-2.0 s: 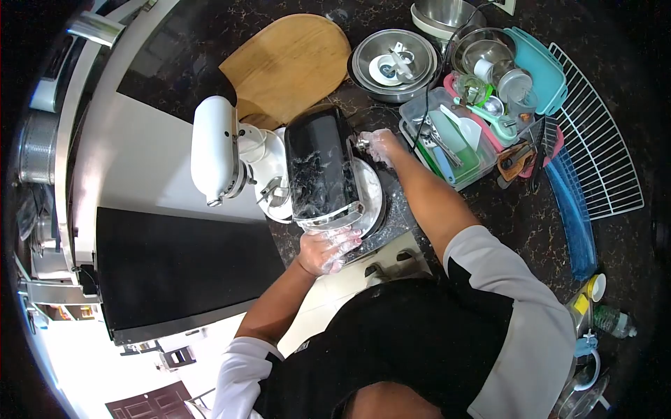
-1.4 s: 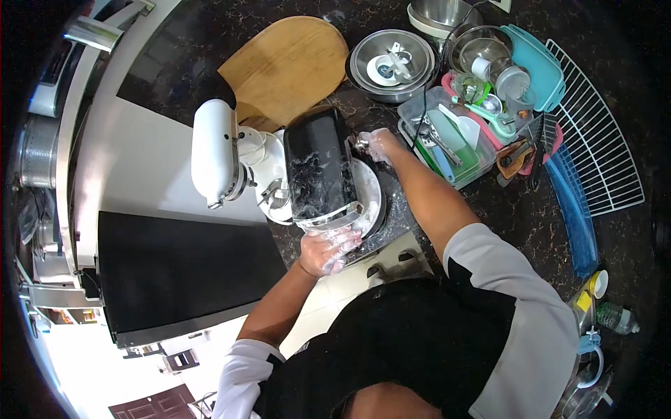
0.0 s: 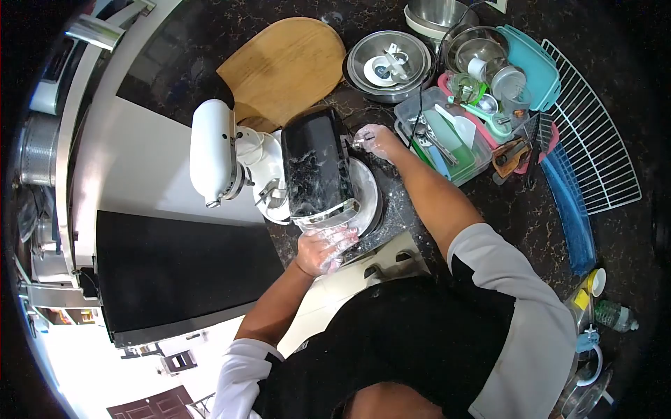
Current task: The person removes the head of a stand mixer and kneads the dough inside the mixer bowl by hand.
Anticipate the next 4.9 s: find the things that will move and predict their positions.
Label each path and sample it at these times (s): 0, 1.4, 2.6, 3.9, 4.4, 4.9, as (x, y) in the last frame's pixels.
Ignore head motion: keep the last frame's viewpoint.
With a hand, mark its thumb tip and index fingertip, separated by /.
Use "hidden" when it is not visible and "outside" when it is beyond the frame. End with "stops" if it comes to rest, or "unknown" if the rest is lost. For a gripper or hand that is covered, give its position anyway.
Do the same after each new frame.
left hand: (342, 252)/(355, 237) (300, 215)/(295, 196) (295, 253)/(294, 244) (328, 239)/(321, 225) (322, 241)/(304, 223) (334, 240)/(309, 218)
right hand: (362, 145)/(358, 140) (362, 148)/(358, 138) (367, 160)/(356, 155) (360, 176)/(351, 165) (360, 171)/(350, 160) (363, 162)/(355, 155)

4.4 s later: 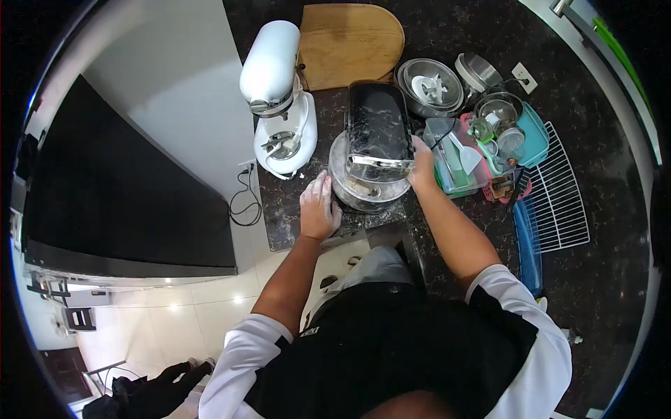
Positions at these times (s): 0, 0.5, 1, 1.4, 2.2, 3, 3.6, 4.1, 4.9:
left hand: (332, 203)/(327, 176) (341, 208)/(330, 176) (338, 207)/(326, 176) (337, 207)/(325, 176) (338, 209)/(339, 198) stops

